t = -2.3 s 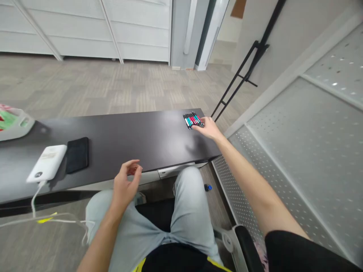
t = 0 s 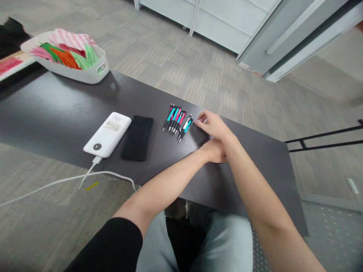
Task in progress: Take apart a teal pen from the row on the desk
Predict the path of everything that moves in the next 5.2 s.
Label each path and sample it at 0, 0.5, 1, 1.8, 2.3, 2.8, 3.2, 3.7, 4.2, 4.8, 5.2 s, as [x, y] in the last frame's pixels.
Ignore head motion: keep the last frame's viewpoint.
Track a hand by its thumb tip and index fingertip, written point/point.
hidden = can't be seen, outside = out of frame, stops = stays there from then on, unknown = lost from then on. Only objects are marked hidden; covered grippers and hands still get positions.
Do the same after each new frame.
teal pen: [186, 130] [183, 129] [219, 110] [249, 135] [236, 133] [235, 134] [237, 133] [237, 133] [238, 134] stops
silver pen tip: [180, 141] [184, 142] [206, 125] [232, 138] [230, 123] [228, 122] [229, 123] [230, 125] [230, 126] [218, 125] [212, 125]
black pen grip: [182, 136] [183, 137] [211, 119] [238, 136] [231, 127] [230, 127] [231, 127] [232, 128] stops
left hand: [230, 153]/[232, 149] [232, 150]/[227, 153] [228, 154]/[223, 157] [238, 145]/[235, 136] [235, 119]/[232, 121] [227, 119]/[231, 123] [230, 119]/[231, 120] [235, 119]/[231, 123] [239, 120]/[227, 126] [211, 125]/[213, 124] [210, 127]/[214, 122]
right hand: [196, 123]/[196, 122] [177, 122]/[183, 129] [217, 102]/[222, 98] [253, 130]/[256, 129] [237, 135]/[229, 136] [236, 135]/[227, 137] [235, 134]/[228, 133] [236, 133]/[230, 135] [234, 133]/[230, 132] [242, 131]/[232, 134] [241, 132]/[230, 134]

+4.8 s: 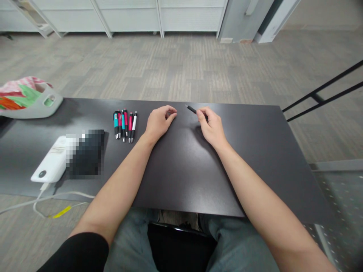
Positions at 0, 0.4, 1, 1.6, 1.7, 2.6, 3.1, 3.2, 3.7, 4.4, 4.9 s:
teal pen: [197, 113] [196, 114] [191, 121] [189, 117] [188, 116] [191, 118] [193, 120] [191, 117] [194, 119] [192, 119] [198, 118]
black pen grip: [192, 110] [190, 111] [187, 110] [186, 107] [184, 106] [183, 108] [184, 110] [184, 110] [184, 110] [181, 109] [169, 101]
left hand: [175, 115]/[177, 114] [175, 118]/[176, 111] [188, 107]/[193, 106] [190, 105]/[188, 108] [191, 105]/[184, 110] [194, 109]/[181, 113] [193, 109]/[181, 113] [193, 109]/[181, 113] [192, 108]/[180, 112] [185, 105]/[177, 109] [169, 93]/[166, 98]
right hand: [195, 110]/[195, 117] [193, 111]/[191, 118] [187, 114]/[185, 126] [186, 112]/[186, 124] [184, 114]/[185, 124] [182, 119]/[187, 116] [183, 120]/[188, 117] [184, 117]/[187, 121] [181, 117]/[190, 119] [185, 118]/[187, 116] [189, 114]/[191, 119]

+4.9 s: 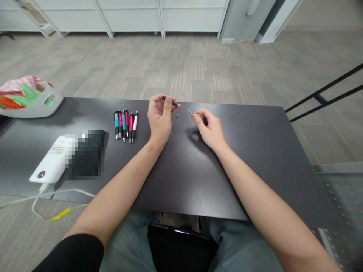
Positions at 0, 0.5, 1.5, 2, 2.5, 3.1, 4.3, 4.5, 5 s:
black pen grip: [170, 101] [175, 102] [179, 103] [175, 102] [179, 109] [183, 117] [183, 117] [183, 117] hidden
small metal pen spring: [189, 111] [190, 110] [190, 109] [194, 108] [198, 106] [196, 106] [191, 114] [185, 107] hidden
left hand: [170, 93]/[167, 98] [181, 101]/[176, 102] [187, 104]/[181, 104] [181, 98]/[174, 97] [185, 122]/[188, 119] [190, 125]/[186, 113] [188, 113]/[187, 114] [185, 105]/[182, 107] [186, 114]/[191, 111]
right hand: [191, 114]/[192, 119] [191, 114]/[193, 119] [193, 113]/[194, 118] [196, 111]/[197, 116] [198, 109]/[200, 115] [197, 109]/[200, 113] [191, 116]/[193, 120] [192, 115]/[195, 119] [196, 108]/[200, 114]

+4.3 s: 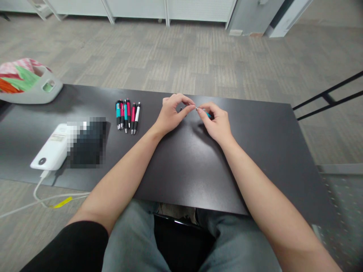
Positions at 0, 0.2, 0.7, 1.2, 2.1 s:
small metal pen spring: [195, 107] [190, 100] hidden hidden [192, 108]
left hand: [193, 106]/[192, 107] [190, 97]/[186, 100] [191, 107]/[196, 105] [191, 110]/[196, 107] [193, 111]/[196, 105]
right hand: [195, 109]/[197, 114] [197, 108]/[199, 113] [202, 102]/[205, 108] stops

